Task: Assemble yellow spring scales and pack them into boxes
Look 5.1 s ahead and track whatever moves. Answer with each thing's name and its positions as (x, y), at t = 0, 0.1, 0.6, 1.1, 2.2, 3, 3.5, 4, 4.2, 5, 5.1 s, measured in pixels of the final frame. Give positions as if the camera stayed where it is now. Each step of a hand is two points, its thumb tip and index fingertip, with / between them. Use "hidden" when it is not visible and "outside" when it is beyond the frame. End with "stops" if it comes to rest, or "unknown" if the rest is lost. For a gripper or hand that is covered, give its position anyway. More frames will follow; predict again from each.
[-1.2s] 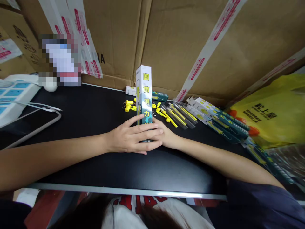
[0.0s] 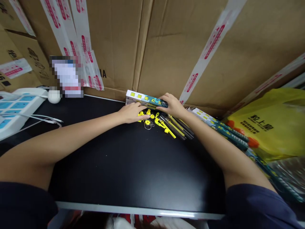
white and teal spring scale box: (147, 99) (147, 99) (148, 101) (147, 104) (145, 106) (147, 108) stops
yellow plastic scale rod: (167, 129) (167, 129) (167, 129) (167, 129) (167, 129) (167, 129) (167, 129) (167, 129) (171, 132) (160, 114) (156, 112)
left hand: (150, 117)/(148, 108) (152, 116)/(148, 108) (156, 119)/(150, 112) (154, 118)/(147, 111) (154, 123)/(146, 117) (147, 113)/(142, 112) (146, 113)/(142, 111) (152, 132)/(152, 126) (150, 131)/(151, 126) (151, 114)/(147, 111) (147, 109)/(144, 108)
right hand: (156, 108)/(157, 102) (156, 108)/(157, 102) (157, 109)/(157, 104) (159, 110)/(157, 105) (156, 112)/(154, 106) (160, 117)/(156, 118) (173, 112)/(171, 111) (169, 125)/(170, 126) (167, 127)/(169, 127) (164, 121)/(168, 121) (165, 128)/(169, 126)

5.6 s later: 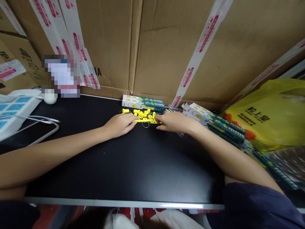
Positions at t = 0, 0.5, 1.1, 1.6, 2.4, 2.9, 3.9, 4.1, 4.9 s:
yellow plastic scale rod: (140, 121) (139, 119) (140, 114) (139, 114) (138, 116) (138, 126) (136, 120) stops
left hand: (135, 122)/(138, 119) (133, 119)/(134, 119) (132, 115)/(134, 115) (133, 116)/(135, 116) (135, 117)/(136, 116) (136, 125)/(140, 121) (137, 123)/(136, 121) stops
right hand: (158, 126)/(158, 124) (145, 122)/(146, 118) (152, 112)/(152, 108) (149, 116)/(151, 111) (148, 112)/(152, 116) (138, 124)/(143, 129) (144, 118)/(149, 122) (143, 118)/(149, 121) (152, 121)/(150, 121)

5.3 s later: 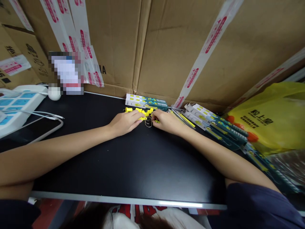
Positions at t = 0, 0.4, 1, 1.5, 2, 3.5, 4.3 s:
yellow plastic scale rod: (142, 118) (141, 120) (142, 120) (142, 120) (142, 120) (141, 121) (141, 125)
small metal hook: hidden hidden hidden hidden (153, 117) (148, 120) (146, 125)
left hand: (141, 121)/(143, 117) (141, 122)/(142, 119) (141, 122)/(143, 119) (141, 122)/(143, 120) (142, 123)/(143, 120) (141, 123)/(143, 121) (142, 127)/(140, 126)
right hand: (154, 121)/(154, 121) (154, 121)/(153, 119) (156, 125)/(154, 127) (157, 125)/(157, 127) (156, 115)/(156, 116) (147, 125)/(149, 121) (143, 130)/(148, 129)

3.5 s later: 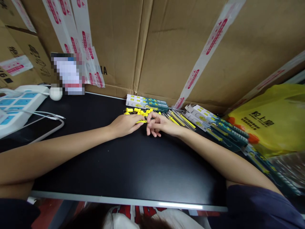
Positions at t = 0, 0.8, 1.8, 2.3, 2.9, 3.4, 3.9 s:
yellow plastic scale rod: (141, 122) (141, 126) (142, 124) (143, 125) (143, 123) (145, 128) (148, 130)
left hand: (141, 124)/(143, 121) (143, 127)/(141, 127) (143, 126)/(143, 124) (143, 127)/(140, 127) (142, 125)/(139, 126) (145, 130)/(145, 127) (145, 131)/(147, 130)
right hand: (147, 126)/(150, 121) (144, 131)/(148, 129) (147, 126)/(150, 125) (146, 128)/(151, 126) (149, 121)/(152, 125) (144, 131)/(148, 129) (148, 124)/(148, 122)

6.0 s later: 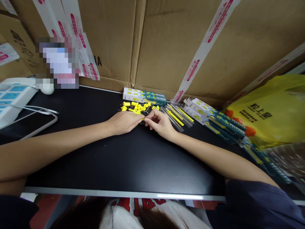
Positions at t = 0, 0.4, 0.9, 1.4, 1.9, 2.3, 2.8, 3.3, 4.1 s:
left hand: (140, 121)/(140, 121) (141, 122)/(136, 122) (140, 123)/(135, 123) (140, 123)/(135, 125) (141, 124)/(136, 123) (139, 123)/(135, 124) (141, 125)/(136, 126) (141, 125)/(137, 124) (143, 125)/(139, 125)
right hand: (144, 120)/(149, 121) (144, 121)/(149, 123) (144, 123)/(148, 126) (144, 123)/(149, 127) (144, 123)/(149, 127) (144, 123)/(148, 126) (145, 125)/(148, 126) (148, 125)/(152, 129) (148, 125)/(154, 126)

